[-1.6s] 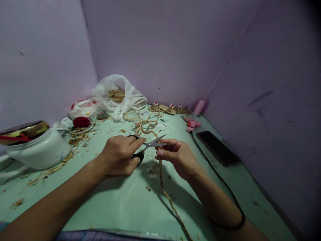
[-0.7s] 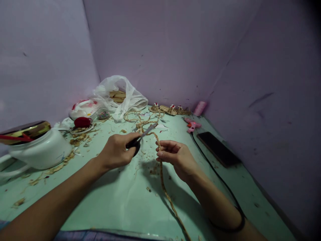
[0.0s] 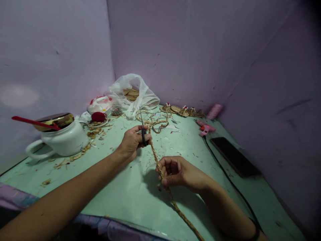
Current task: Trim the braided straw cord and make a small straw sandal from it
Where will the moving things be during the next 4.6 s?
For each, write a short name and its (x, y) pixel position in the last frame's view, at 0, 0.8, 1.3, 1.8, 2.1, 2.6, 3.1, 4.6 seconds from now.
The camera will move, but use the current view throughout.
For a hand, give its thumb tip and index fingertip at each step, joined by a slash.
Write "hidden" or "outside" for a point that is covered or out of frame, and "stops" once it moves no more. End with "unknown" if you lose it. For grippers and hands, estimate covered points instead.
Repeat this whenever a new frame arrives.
black-handled scissors: (143, 129) (152, 134) (146, 131) (146, 132) (149, 134) (149, 134) (151, 136) (156, 146)
braided straw cord: (159, 166) (160, 165) (164, 164) (164, 162) (163, 163) (160, 164) (161, 164) (173, 163)
left hand: (152, 136)/(147, 129) (162, 144)/(154, 134) (155, 137)/(149, 130) (154, 138)/(149, 132) (157, 141)/(152, 134) (156, 142)/(152, 133) (158, 145)/(154, 134) (147, 153)/(157, 142)
right hand: (162, 187)/(160, 172) (159, 159)/(160, 156) (161, 155)/(160, 155) (160, 157)/(158, 150) (158, 159)/(155, 151) (156, 163)/(158, 157) (158, 157)/(157, 156) (168, 152)/(165, 146)

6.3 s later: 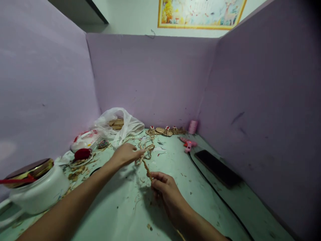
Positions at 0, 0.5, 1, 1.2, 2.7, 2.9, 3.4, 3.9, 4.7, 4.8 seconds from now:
black-handled scissors: (97, 171) (97, 171) (97, 171) (97, 171) (97, 171) (97, 171) (97, 171) (102, 169) (109, 166) (109, 166)
braided straw cord: (149, 174) (152, 172) (156, 171) (150, 175) (148, 184) (143, 191) (150, 188) (148, 181) (154, 189) (154, 189)
right hand: (151, 182)/(147, 176) (156, 185)/(151, 177) (158, 181)/(154, 173) (155, 187)/(150, 181) (155, 200)/(152, 196) (148, 207)/(144, 201) (145, 189)/(143, 195) (146, 188)/(145, 194) (149, 178)/(147, 176) (149, 180)/(147, 174)

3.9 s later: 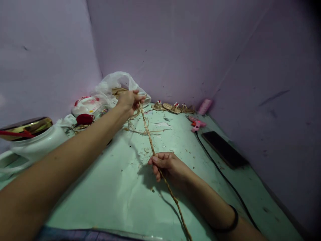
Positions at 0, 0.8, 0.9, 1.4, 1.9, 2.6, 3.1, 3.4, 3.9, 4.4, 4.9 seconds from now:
black-handled scissors: (109, 135) (112, 133) (112, 133) (116, 133) (135, 143) (145, 148) stops
braided straw cord: (153, 151) (159, 160) (159, 160) (158, 159) (160, 160) (161, 163) (160, 162) (161, 162) (159, 164) (160, 162) (163, 161)
left hand: (142, 99)/(141, 92) (105, 141)/(107, 139) (105, 142)/(107, 139) (112, 138)/(115, 131) (133, 150)/(138, 140) (135, 157)/(145, 143) (133, 157)/(146, 145) (134, 158)/(149, 148) (132, 158)/(145, 142) (135, 156)/(147, 146) (136, 156)/(147, 140)
right hand: (151, 158)/(150, 163) (156, 149)/(152, 147) (155, 150)/(152, 145) (155, 153)/(153, 141) (156, 153)/(155, 140) (157, 154)/(154, 143) (156, 156)/(152, 144) (157, 154)/(154, 141) (154, 158)/(153, 155) (156, 155)/(154, 142) (159, 153)/(156, 148)

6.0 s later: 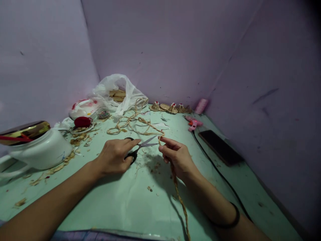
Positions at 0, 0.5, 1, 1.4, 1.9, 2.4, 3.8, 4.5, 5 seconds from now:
black-handled scissors: (139, 147) (139, 147) (139, 148) (135, 139) (142, 149) (141, 151) (136, 133) (146, 133) (146, 146)
braided straw cord: (171, 162) (169, 164) (170, 164) (163, 163) (162, 164) (162, 168) (153, 163) (158, 164) (171, 163)
left hand: (129, 154)/(141, 141) (130, 153)/(141, 142) (129, 156)/(144, 145) (133, 150)/(139, 138) (133, 159)/(144, 145) (130, 157)/(143, 146) (145, 141)/(138, 132) (153, 140)/(148, 133) (137, 156)/(148, 142)
right hand: (158, 147)/(157, 139) (157, 149)/(155, 141) (157, 148)/(155, 140) (157, 147)/(153, 138) (156, 149)/(151, 140) (155, 151)/(149, 143) (150, 161)/(142, 156) (149, 156)/(149, 155) (158, 148)/(159, 147)

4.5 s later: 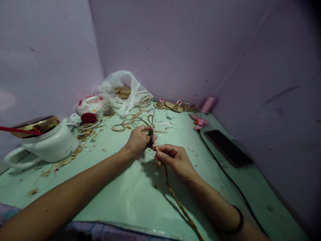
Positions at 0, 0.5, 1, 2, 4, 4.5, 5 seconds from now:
black-handled scissors: (152, 131) (151, 143) (150, 146) (148, 136) hidden (148, 135) (151, 142)
braided straw cord: (163, 161) (177, 162) (181, 163) (174, 157) (157, 167) (156, 167) (175, 158)
left hand: (158, 137)/(153, 131) (142, 153)/(153, 139) (138, 153)/(153, 141) (139, 148)/(151, 134) unknown
right hand: (155, 153)/(155, 152) (164, 146)/(165, 145) (164, 148)/(167, 147) (165, 145)/(161, 138) (151, 156)/(150, 160) (149, 160)/(151, 158) (166, 143)/(167, 138)

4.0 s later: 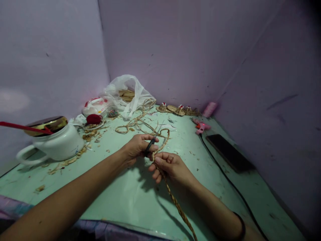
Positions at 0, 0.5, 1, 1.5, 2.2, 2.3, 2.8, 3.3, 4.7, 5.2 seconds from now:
black-handled scissors: hidden (152, 137) (154, 144) (154, 142) (154, 143) (155, 145) (155, 145) (145, 135) (150, 138) (153, 146)
braided straw cord: (160, 169) (158, 169) (177, 161) (178, 162) (177, 163) (176, 165) (176, 164) (172, 164) (173, 166) (185, 172)
right hand: (154, 158)/(153, 161) (152, 161)/(154, 160) (169, 146)/(170, 141) (171, 146)/(169, 138) (170, 148)/(167, 141) (169, 149)/(165, 146) (169, 149)/(166, 145) (167, 151)/(162, 143) (164, 150)/(158, 144) (166, 150)/(161, 145)

